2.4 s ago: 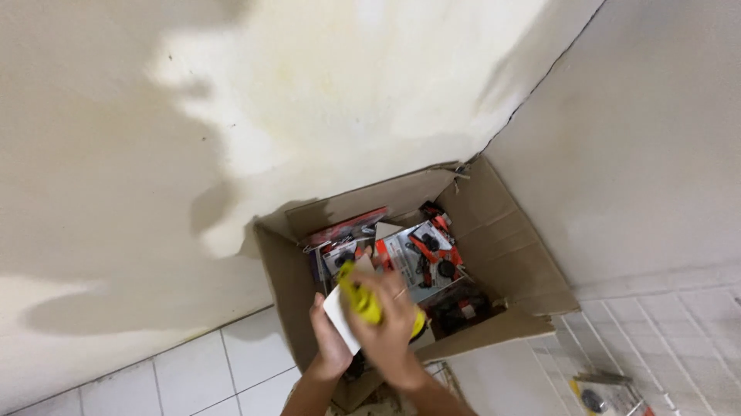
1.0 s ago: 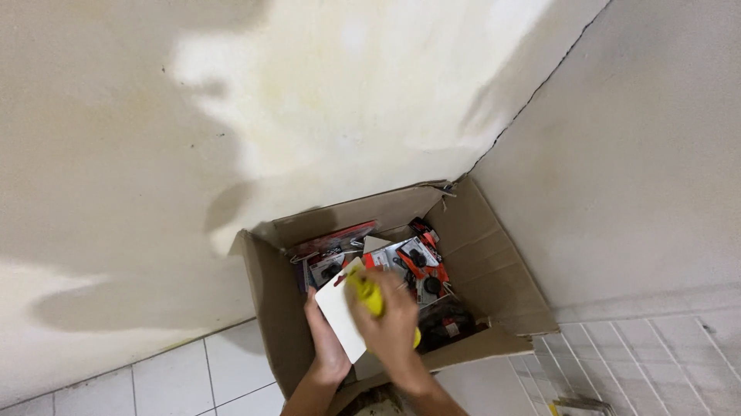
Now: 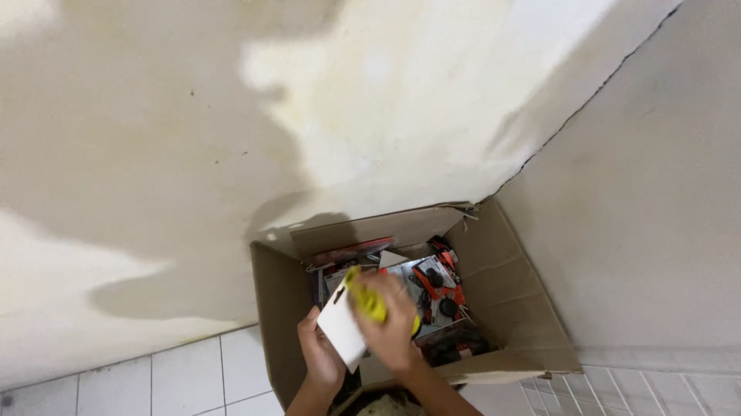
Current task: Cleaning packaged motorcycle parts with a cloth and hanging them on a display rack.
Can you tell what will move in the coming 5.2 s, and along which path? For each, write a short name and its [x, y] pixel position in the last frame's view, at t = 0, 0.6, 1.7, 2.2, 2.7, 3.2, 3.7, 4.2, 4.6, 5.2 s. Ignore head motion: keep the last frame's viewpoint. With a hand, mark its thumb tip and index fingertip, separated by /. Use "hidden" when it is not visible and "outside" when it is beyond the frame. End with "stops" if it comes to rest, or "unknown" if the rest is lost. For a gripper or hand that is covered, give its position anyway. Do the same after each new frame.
black and red parts blister pack with white back: [345, 324] [347, 306] [319, 309] [358, 330] [324, 312] [346, 323] [332, 297] [353, 302] [353, 293] [349, 290]
yellow cloth: [369, 300] [340, 354] [371, 325] [388, 315] [354, 380] [413, 303] [391, 328] [349, 354] [347, 328] [344, 329]
left hand: [309, 313]/[343, 305] [310, 298]/[362, 278] [277, 295]/[328, 262] [320, 298]/[366, 302] [271, 299]/[325, 266] [303, 286]/[364, 274] [280, 282]/[334, 247] [303, 300]/[356, 266] [304, 315]/[336, 320] [315, 302]/[348, 290]
right hand: [342, 308]/[352, 294] [323, 345]/[326, 332] [347, 336]/[349, 320] [371, 313]/[378, 298] [358, 367]/[350, 348] [409, 289]/[412, 274] [377, 327]/[379, 305] [332, 348]/[336, 333] [325, 322]/[327, 309] [336, 301]/[344, 286]

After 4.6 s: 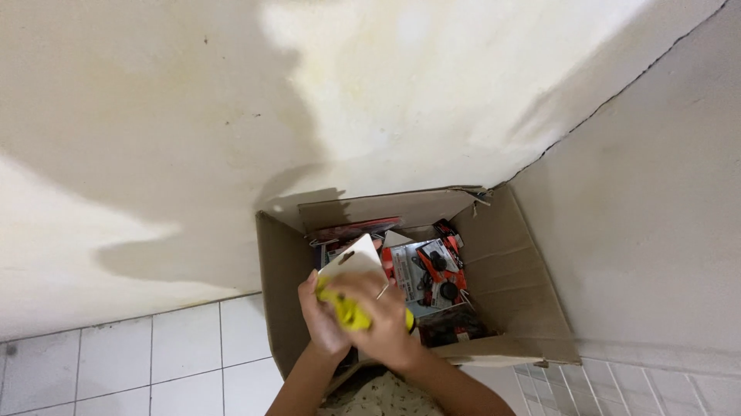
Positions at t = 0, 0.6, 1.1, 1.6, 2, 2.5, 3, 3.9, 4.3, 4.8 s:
black and red parts blister pack with white back: [355, 272] [351, 269] [331, 281] [324, 278] [321, 273] [362, 289] [344, 278] [312, 268] [338, 274] [341, 288]
yellow cloth: [347, 307] [344, 307] [369, 281] [371, 311] [355, 339] [388, 299] [375, 294] [363, 312] [348, 331] [360, 304]
left hand: [305, 290]/[336, 297] [316, 277]/[351, 268] [280, 273]/[335, 237] [268, 275]/[326, 236] [263, 268]/[338, 232] [323, 278]/[371, 260] [289, 285]/[337, 271] [280, 262]/[300, 217] [277, 282]/[330, 226] [304, 287]/[346, 262]
right hand: [326, 299]/[329, 287] [339, 279]/[348, 265] [352, 286]/[350, 274] [366, 306]/[365, 291] [370, 333]/[359, 337] [377, 275]/[381, 260] [363, 283]/[373, 267] [351, 305]/[352, 289] [336, 328]/[336, 301] [351, 301]/[342, 281]

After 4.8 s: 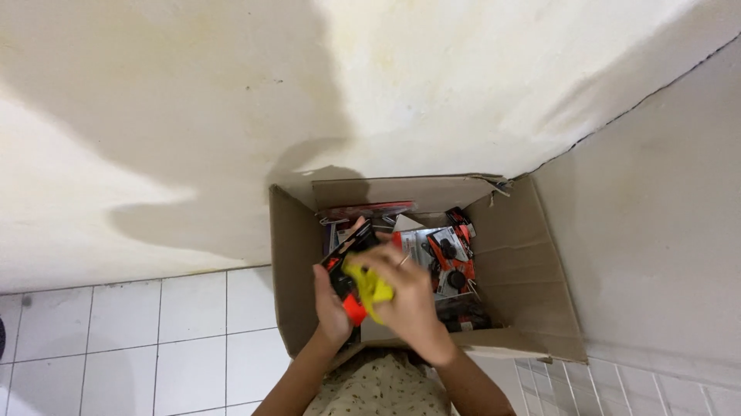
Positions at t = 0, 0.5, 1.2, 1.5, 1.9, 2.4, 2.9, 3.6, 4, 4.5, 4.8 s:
black and red parts blister pack with white back: [351, 268] [347, 275] [349, 264] [332, 257] [352, 262] [346, 263] [331, 254] [353, 258] [346, 268] [359, 252] [342, 260]
yellow cloth: [370, 285] [368, 258] [387, 257] [380, 284] [377, 276] [376, 292] [364, 316] [346, 300] [382, 283] [392, 278] [379, 300]
left hand: [314, 264]/[358, 242] [318, 261]/[351, 245] [317, 234]/[360, 214] [277, 236]/[337, 203] [321, 234]/[367, 214] [315, 236]/[360, 216] [275, 254]/[320, 204] [303, 267]/[348, 246] [297, 257]/[327, 252] [360, 252]/[335, 219] [297, 241]/[341, 209]
right hand: [361, 282]/[353, 261] [356, 242]/[356, 233] [382, 249]/[376, 227] [374, 277]/[373, 254] [383, 274]/[364, 256] [380, 292]/[363, 272] [354, 306]/[361, 300] [338, 289]/[343, 285] [381, 255]/[384, 243] [398, 257]/[402, 251] [380, 270]/[382, 263]

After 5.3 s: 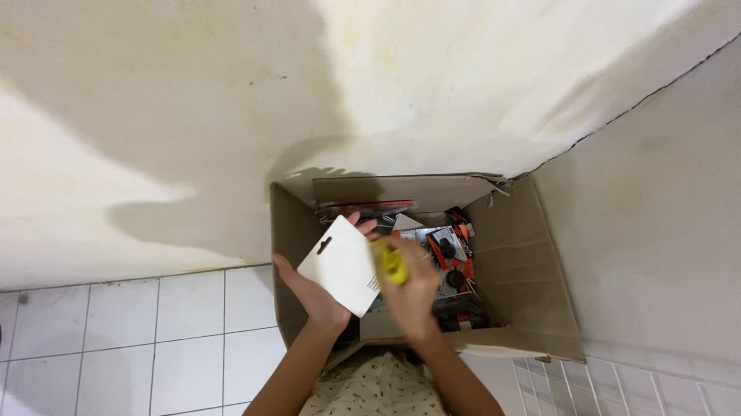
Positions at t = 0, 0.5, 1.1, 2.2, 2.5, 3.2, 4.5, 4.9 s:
black and red parts blister pack with white back: [343, 266] [344, 264] [363, 287] [345, 278] [348, 279] [337, 273] [345, 265] [339, 265]
yellow cloth: [390, 263] [354, 272] [395, 255] [363, 285] [370, 280] [375, 270] [374, 294] [381, 297]
left hand: [274, 251]/[356, 215] [322, 257]/[345, 243] [342, 269]/[381, 271] [315, 257]/[356, 246] [314, 253]/[360, 250] [305, 260]/[349, 246] [298, 242]/[351, 216] [284, 254]/[341, 218]
right hand: [380, 249]/[387, 242] [333, 257]/[339, 249] [388, 233]/[394, 231] [358, 260]/[361, 254] [360, 254]/[370, 247] [364, 254]/[371, 247] [374, 296]/[365, 271] [370, 289]/[378, 286]

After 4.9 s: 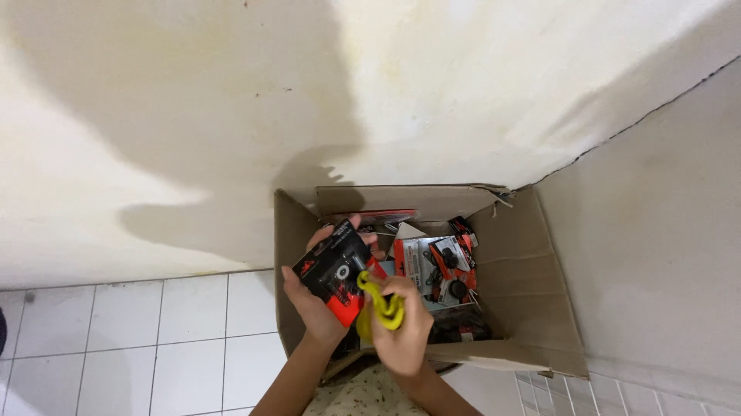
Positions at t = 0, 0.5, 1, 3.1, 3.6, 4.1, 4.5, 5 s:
black and red parts blister pack with white back: [339, 273] [332, 272] [362, 288] hidden outside outside outside outside
yellow cloth: [382, 304] [392, 303] [380, 293] [466, 316] [470, 246] stops
left hand: [284, 263]/[341, 226] [269, 267]/[321, 222] [334, 254]/[379, 233] unknown
right hand: [371, 297]/[379, 294] [378, 297]/[390, 289] [358, 290]/[371, 283] [452, 313]/[466, 299] outside outside outside outside

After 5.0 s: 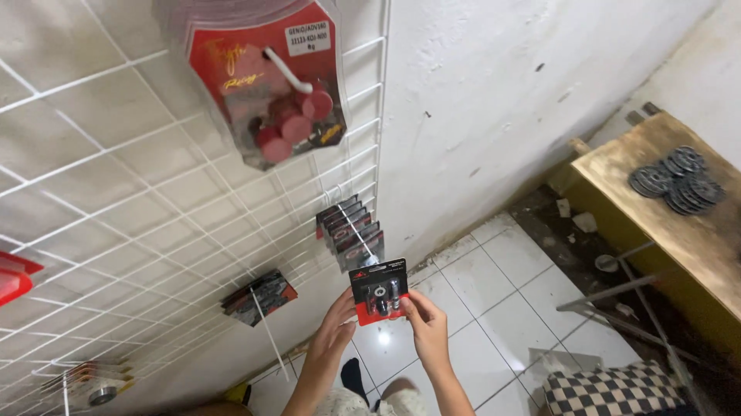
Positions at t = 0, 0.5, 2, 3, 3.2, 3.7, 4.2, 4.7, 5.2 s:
black and red parts blister pack with white back: [380, 291] [365, 256] [371, 259] hidden hidden hidden hidden hidden hidden
yellow cloth: [30, 393] [30, 393] [30, 393] [30, 393] [30, 393] [30, 393] [30, 393] outside outside
left hand: [354, 320]/[350, 289] [353, 286]/[337, 266] outside outside outside outside outside outside outside
right hand: [404, 300]/[398, 292] [385, 260]/[381, 253] [342, 266]/[392, 231] unknown

